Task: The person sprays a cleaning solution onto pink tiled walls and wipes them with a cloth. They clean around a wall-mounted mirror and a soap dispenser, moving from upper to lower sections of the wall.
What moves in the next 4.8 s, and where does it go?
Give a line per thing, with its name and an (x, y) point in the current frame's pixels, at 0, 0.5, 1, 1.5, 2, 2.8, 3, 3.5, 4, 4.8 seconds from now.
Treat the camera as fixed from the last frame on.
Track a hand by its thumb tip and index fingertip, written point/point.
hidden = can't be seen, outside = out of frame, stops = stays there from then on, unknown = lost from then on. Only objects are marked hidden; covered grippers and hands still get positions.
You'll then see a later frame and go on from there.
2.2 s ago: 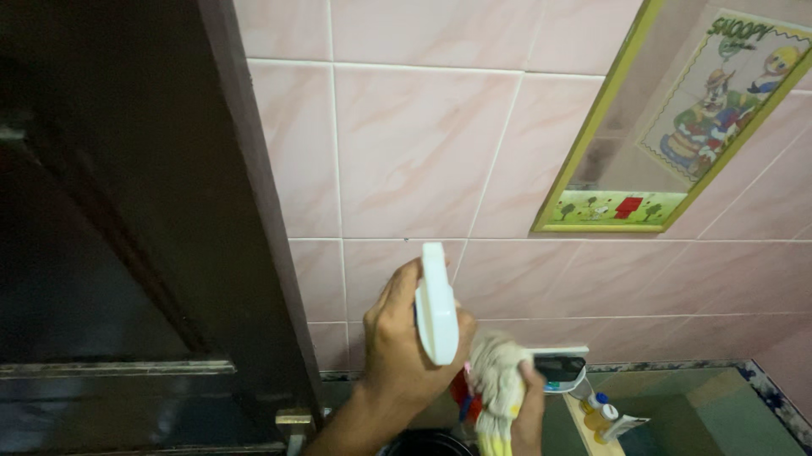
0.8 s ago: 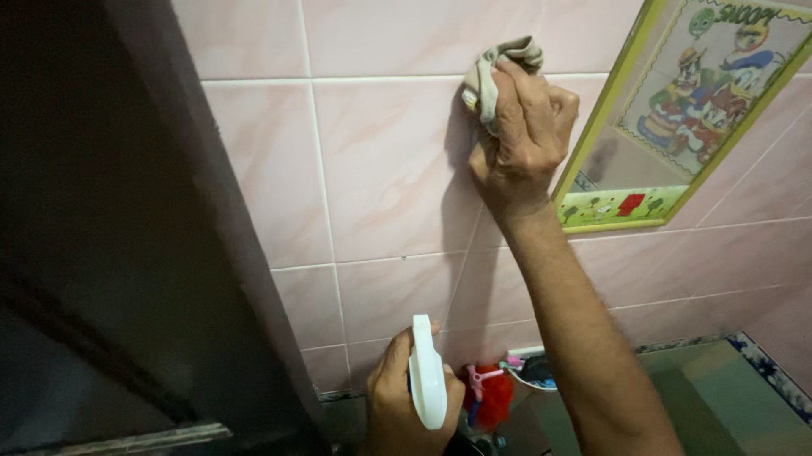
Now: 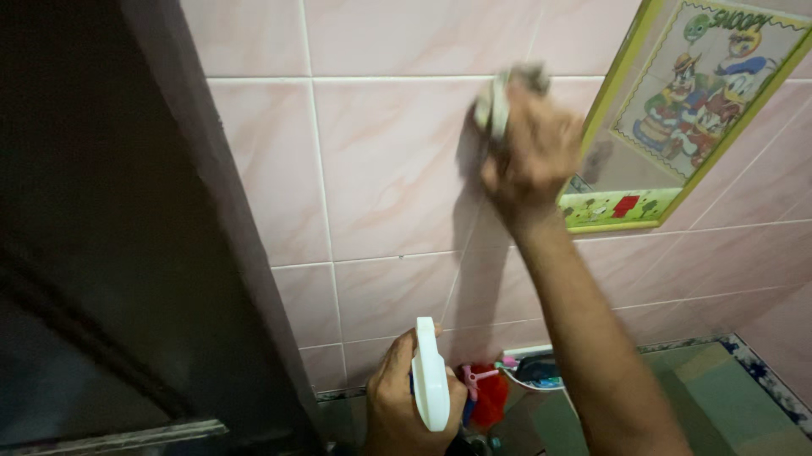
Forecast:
white-headed spray bottle: (429, 383) (423, 358) (429, 357) (421, 354) (415, 351) (408, 348) (401, 357) (391, 364) (371, 379) (365, 365)
beige cleaning cloth: (505, 96) (443, 268) (451, 95) (432, 261) (432, 88) (396, 59) (385, 197) (343, 174) (320, 268) (336, 204)
left hand: (443, 372)/(428, 323) (442, 355)/(425, 309) (447, 352)/(431, 309) (441, 351)/(423, 306) (430, 347)/(415, 306) (428, 347)/(410, 303) (419, 352)/(401, 303) (407, 363)/(391, 313) (384, 370)/(369, 323) (377, 359)/(318, 304)
right hand: (506, 131)/(516, 88) (447, 280)/(441, 264) (461, 128)/(453, 98) (430, 278)/(427, 264) (444, 146)/(433, 98) (412, 112)/(389, 67) (387, 220)/(380, 195) (350, 186)/(332, 172) (323, 277)/(308, 265) (338, 219)/(330, 198)

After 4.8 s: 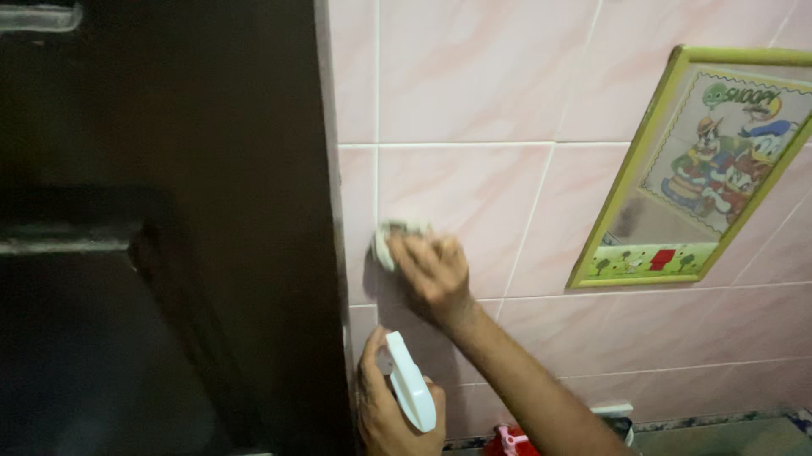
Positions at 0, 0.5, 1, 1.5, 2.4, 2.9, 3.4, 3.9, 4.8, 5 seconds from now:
white-headed spray bottle: (412, 390) (422, 391) outside outside (465, 386) (424, 409) (425, 416) (474, 390) (484, 374) (485, 394)
beige cleaning cloth: (395, 242) (421, 279) (511, 164) (483, 218) (469, 258) (545, 133) (532, 210) (497, 279) (522, 301) (551, 381)
dark brown wooden door: (165, 253) (192, 260) (183, 383) outside stops
left hand: (423, 386)/(373, 330) (434, 384)/(347, 339) (442, 453)/(360, 446) outside/(390, 422) (477, 378)/(419, 329) (439, 396)/(383, 351) (439, 404)/(387, 354) (488, 384)/(452, 341) (499, 371)/(483, 339) (495, 387)/(480, 356)
right hand: (395, 255)/(392, 236) (426, 287)/(416, 276) (521, 187)/(514, 161) (486, 227)/(479, 214) (469, 261)/(462, 253) (531, 146)/(548, 127) (534, 212)/(530, 204) (498, 283)/(492, 272) (518, 313)/(524, 287) (550, 368)/(552, 350)

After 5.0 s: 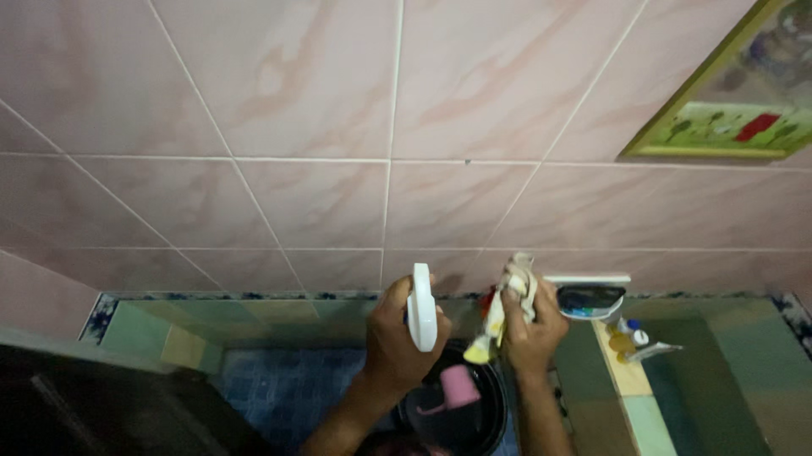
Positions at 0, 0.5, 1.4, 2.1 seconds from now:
white-headed spray bottle: (422, 315) (434, 346) (407, 360) (397, 350)
beige cleaning cloth: (507, 301) (484, 359) (422, 243) (421, 246)
left hand: (435, 308)/(424, 274) (449, 335)/(439, 308) (421, 349)/(411, 313) (411, 343)/(401, 309)
right hand: (509, 288)/(517, 269) (483, 356)/(490, 337) (428, 261)/(416, 241) (420, 260)/(416, 239)

